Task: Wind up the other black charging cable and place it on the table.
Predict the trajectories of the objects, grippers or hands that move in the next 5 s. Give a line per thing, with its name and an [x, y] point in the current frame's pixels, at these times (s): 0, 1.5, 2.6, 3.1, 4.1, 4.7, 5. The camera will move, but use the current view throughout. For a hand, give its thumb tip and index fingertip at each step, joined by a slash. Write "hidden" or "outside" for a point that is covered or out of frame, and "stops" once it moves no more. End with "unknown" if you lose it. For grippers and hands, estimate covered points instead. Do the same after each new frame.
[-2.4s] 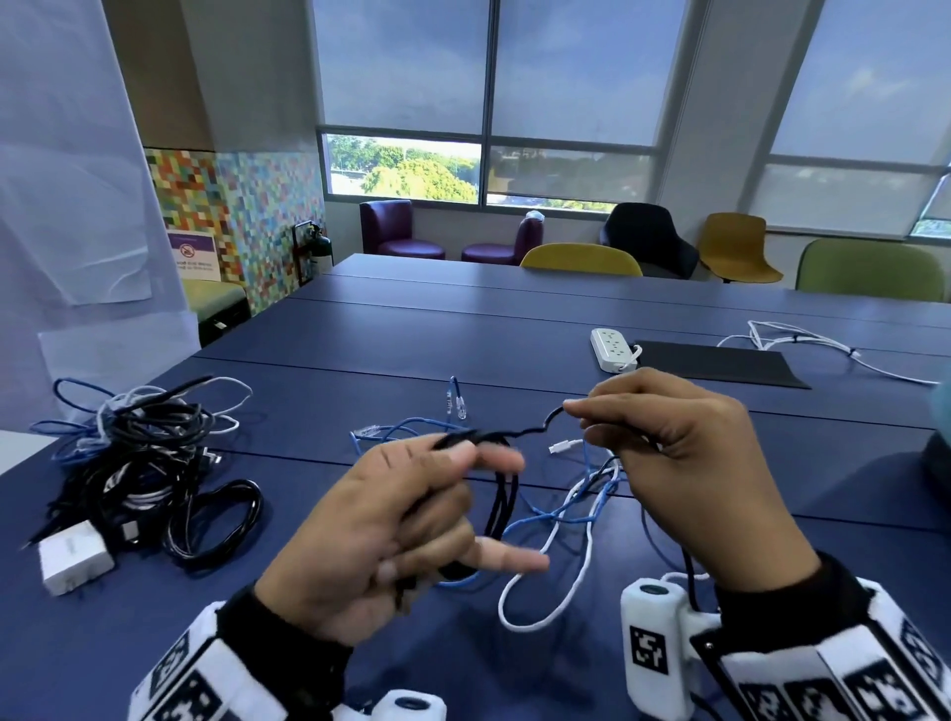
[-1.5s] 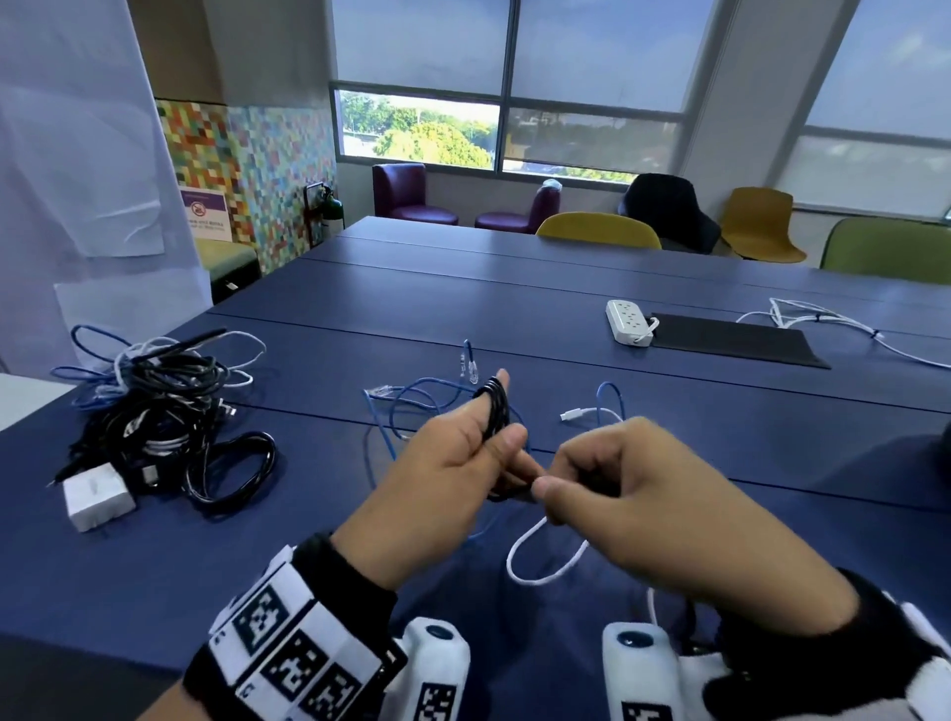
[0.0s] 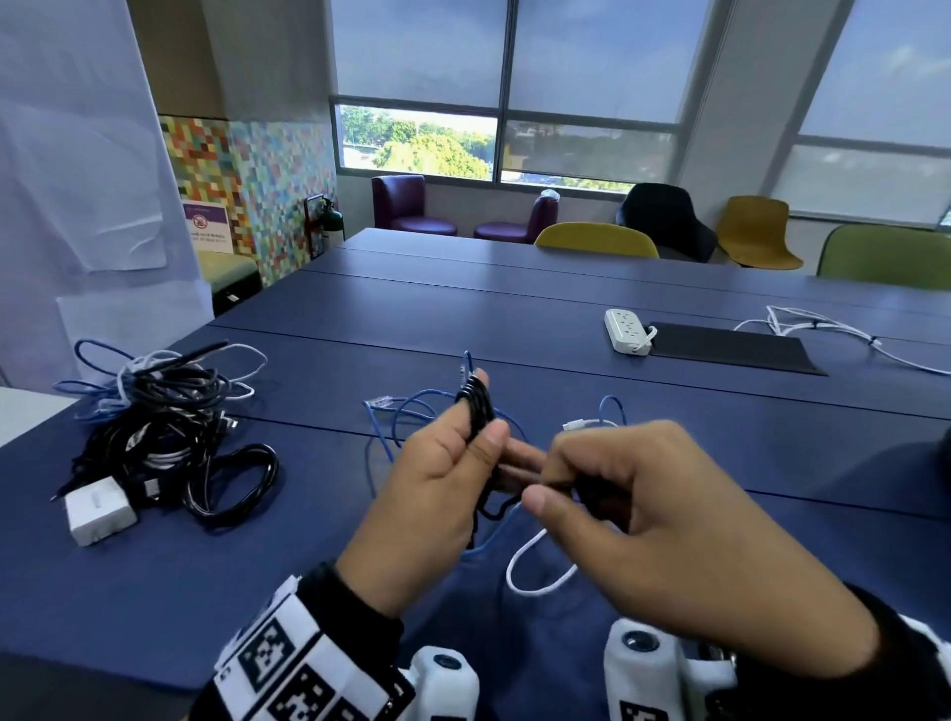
black charging cable: [480, 431] [500, 437] [484, 434] [451, 418] [494, 412] [484, 430] [476, 419]
left hand: [505, 427]/[532, 417] [455, 387]/[454, 446] [432, 372]/[441, 430] [396, 363]/[407, 426] [411, 363]/[443, 420] [416, 371]/[438, 427] [413, 369]/[432, 424]
right hand: [528, 496]/[574, 528] [515, 460]/[483, 437] [562, 397]/[527, 394] [584, 422]/[562, 421] [498, 448]/[497, 442] [492, 488]/[502, 399] [456, 514]/[462, 509]

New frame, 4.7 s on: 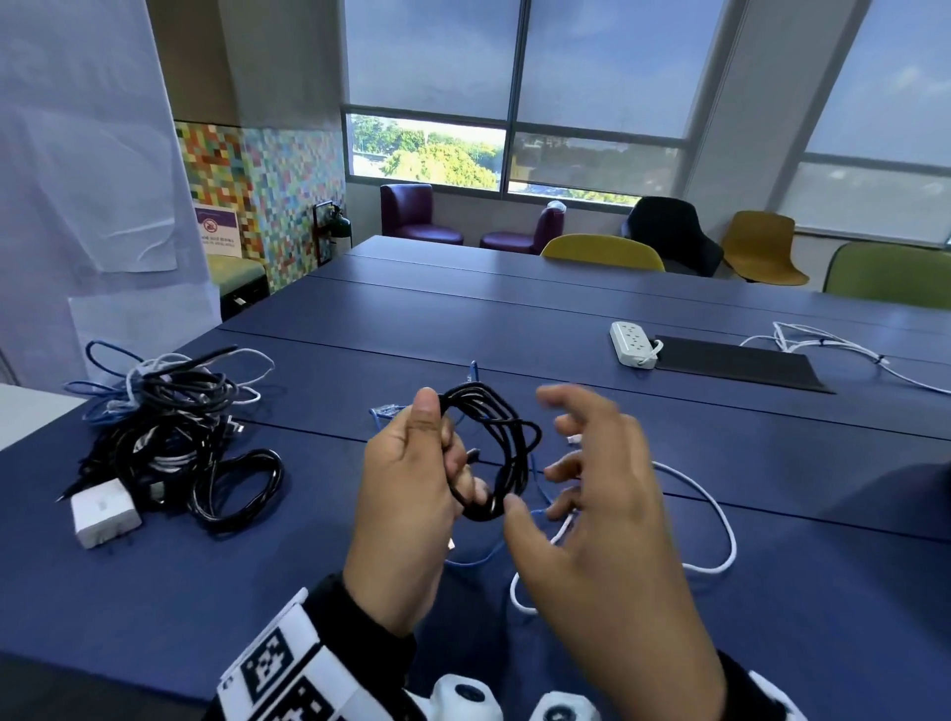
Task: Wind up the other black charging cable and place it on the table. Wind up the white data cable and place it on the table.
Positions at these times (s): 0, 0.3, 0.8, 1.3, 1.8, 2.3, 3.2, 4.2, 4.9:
black charging cable: [490, 443] [483, 432] [429, 442] [505, 470] [519, 513] [527, 511] [490, 519] [458, 486] [136, 443]
left hand: [424, 382]/[445, 439] [421, 380]/[439, 435] [374, 389]/[400, 398] [521, 439]/[557, 423] [483, 429]/[542, 482] [495, 433]/[526, 473] [464, 413]/[474, 455] [415, 457]/[425, 464] [97, 425]/[90, 433]
right hand: [498, 501]/[510, 413] [462, 527]/[467, 522] [493, 536]/[482, 531] [479, 487]/[475, 484] [498, 394]/[505, 428] [484, 447]/[493, 410] [486, 474]/[476, 455] [445, 446]/[431, 417] [496, 652]/[484, 606]

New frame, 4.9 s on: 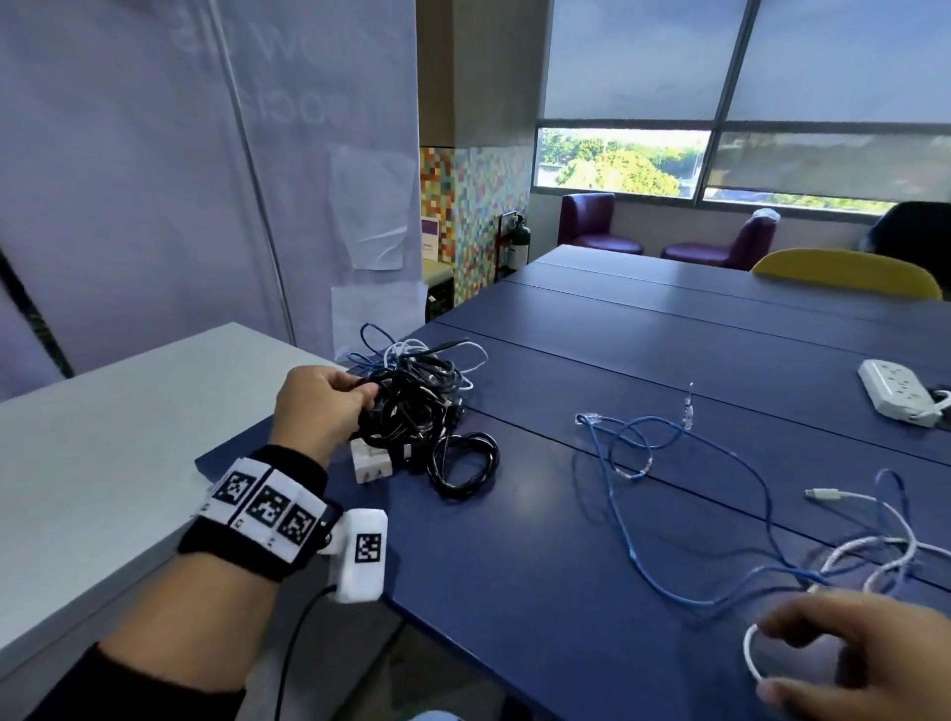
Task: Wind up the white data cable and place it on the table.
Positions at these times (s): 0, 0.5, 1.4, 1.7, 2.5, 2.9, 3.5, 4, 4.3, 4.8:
white data cable: [862, 553] [914, 601] [905, 397] outside [888, 381] outside outside outside [824, 323] [937, 327]
left hand: [374, 390]/[371, 395] [393, 430]/[337, 389] [882, 439]/[885, 447] [834, 434]/[835, 445] [871, 269]/[878, 323] [932, 283]/[915, 328] [914, 318]/[937, 335] [934, 270]/outside [816, 233]/[822, 206] [933, 323]/outside
right hand: [736, 711]/[726, 655] [776, 679]/[809, 685] outside outside outside [940, 299]/[912, 293] outside outside [868, 393]/[862, 427] outside/[945, 353]

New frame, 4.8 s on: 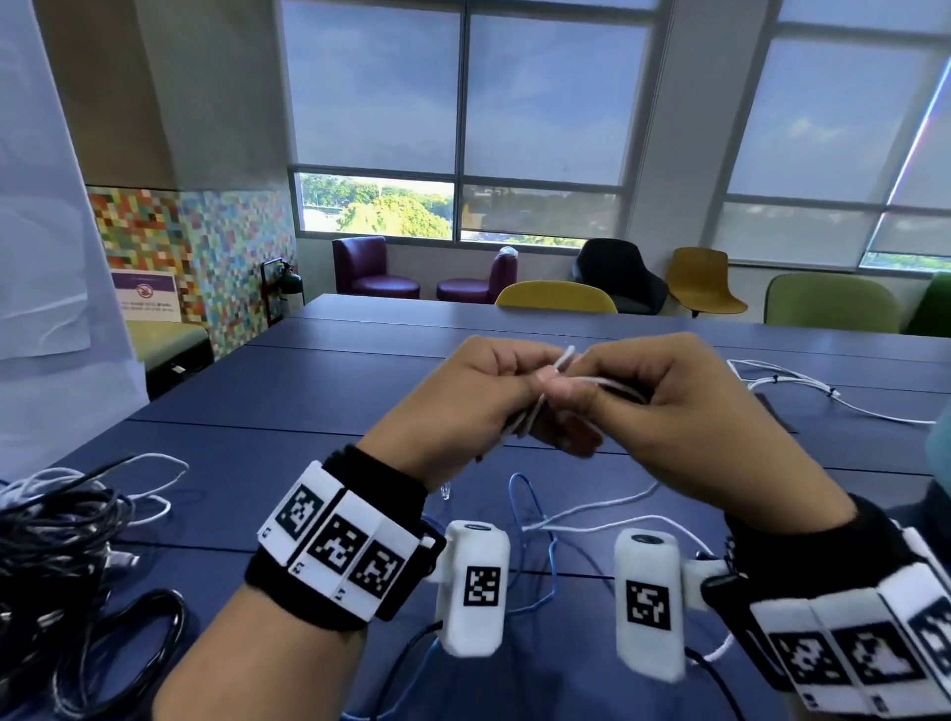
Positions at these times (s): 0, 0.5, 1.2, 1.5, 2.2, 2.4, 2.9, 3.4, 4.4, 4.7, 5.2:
white data cable: [557, 379] [572, 332] [503, 379] [519, 381] [519, 348] [494, 320] [459, 345] [546, 393] [527, 362] [492, 331] [515, 341]
left hand: [555, 375]/[587, 380] [550, 324]/[606, 359] [480, 294]/[498, 279] [511, 330]/[539, 288] [500, 304]/[552, 324] [460, 282]/[503, 280] [453, 297]/[470, 297] [545, 380]/[550, 397] [501, 314]/[550, 313] [455, 298]/[490, 285] [484, 299]/[499, 304]
right hand: [550, 387]/[553, 414] [600, 317]/[583, 319] [512, 469]/[487, 426] [535, 438]/[511, 361] [593, 359]/[575, 349] [566, 384]/[537, 364] [508, 430]/[528, 450] [602, 391]/[584, 391] [595, 397]/[568, 359] [580, 381]/[564, 368] [530, 411]/[537, 429]

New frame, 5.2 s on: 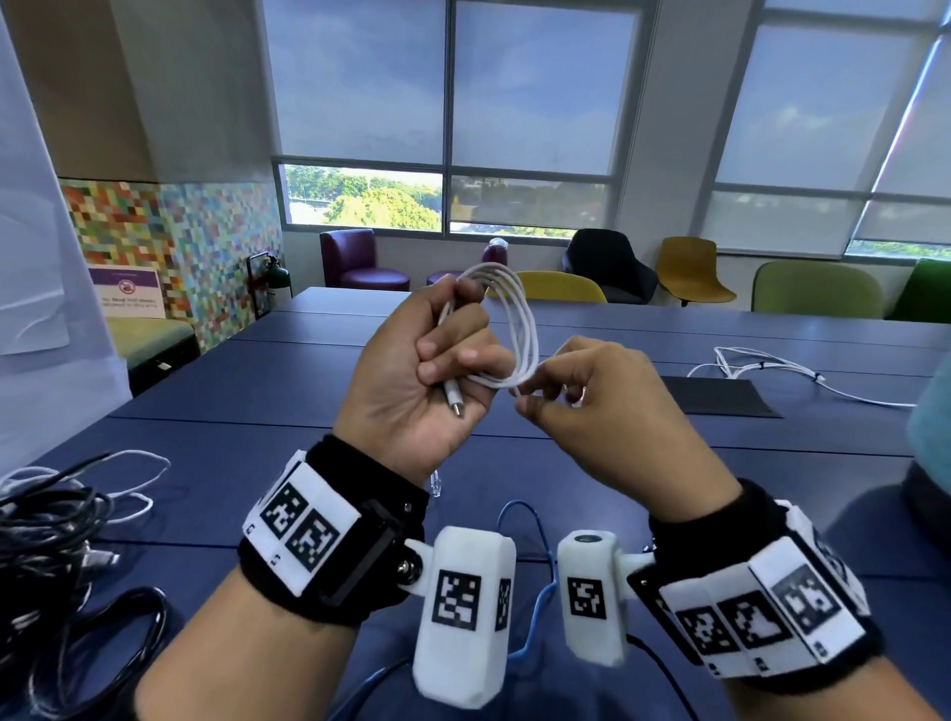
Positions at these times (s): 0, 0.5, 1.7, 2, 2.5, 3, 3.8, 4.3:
white data cable: [498, 327] [525, 340] [509, 346] [485, 342] [443, 320] [482, 321] [518, 332] [513, 375]
left hand: [465, 284]/[480, 289] [491, 301]/[487, 314] [473, 296]/[495, 326] [438, 292]/[461, 318] [387, 280]/[421, 292] [427, 295]/[460, 302] [469, 301]/[508, 333] [487, 309]/[513, 349]
right hand: [514, 398]/[521, 416] [507, 392]/[482, 385] [520, 357]/[518, 349] [558, 329]/[543, 317] [532, 369]/[511, 347] [520, 364]/[488, 358] [529, 355]/[533, 296] [520, 378]/[496, 309]

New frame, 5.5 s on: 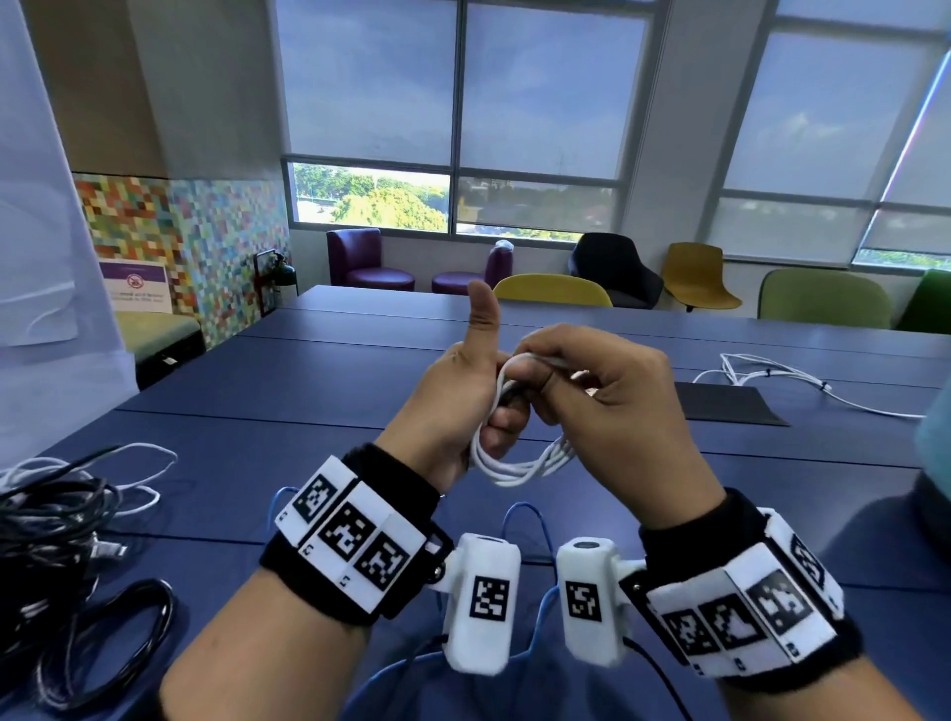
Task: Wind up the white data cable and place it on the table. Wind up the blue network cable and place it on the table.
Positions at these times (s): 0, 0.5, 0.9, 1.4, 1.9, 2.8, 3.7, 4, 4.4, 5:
white data cable: [520, 431] [567, 387] [549, 384] [522, 399] [532, 400] [510, 400] [555, 369] [541, 365] [299, 450] [63, 550]
left hand: [483, 280]/[520, 394] [561, 355]/[566, 347] [508, 323]/[512, 351] [506, 327]/[498, 372] [521, 331]/[494, 381] [492, 319]/[490, 368] [550, 379]/[561, 340] [492, 332]/[513, 334] [263, 418]/[250, 413] [68, 541]/[23, 543]
right hand: [519, 357]/[515, 367] [571, 322]/[574, 334] [526, 351]/[569, 316] [527, 358]/[528, 347] [545, 403]/[537, 393] [519, 386]/[494, 362] [549, 347]/[538, 332] [544, 334]/[540, 329] [334, 438]/[316, 422] [342, 503]/[368, 463]

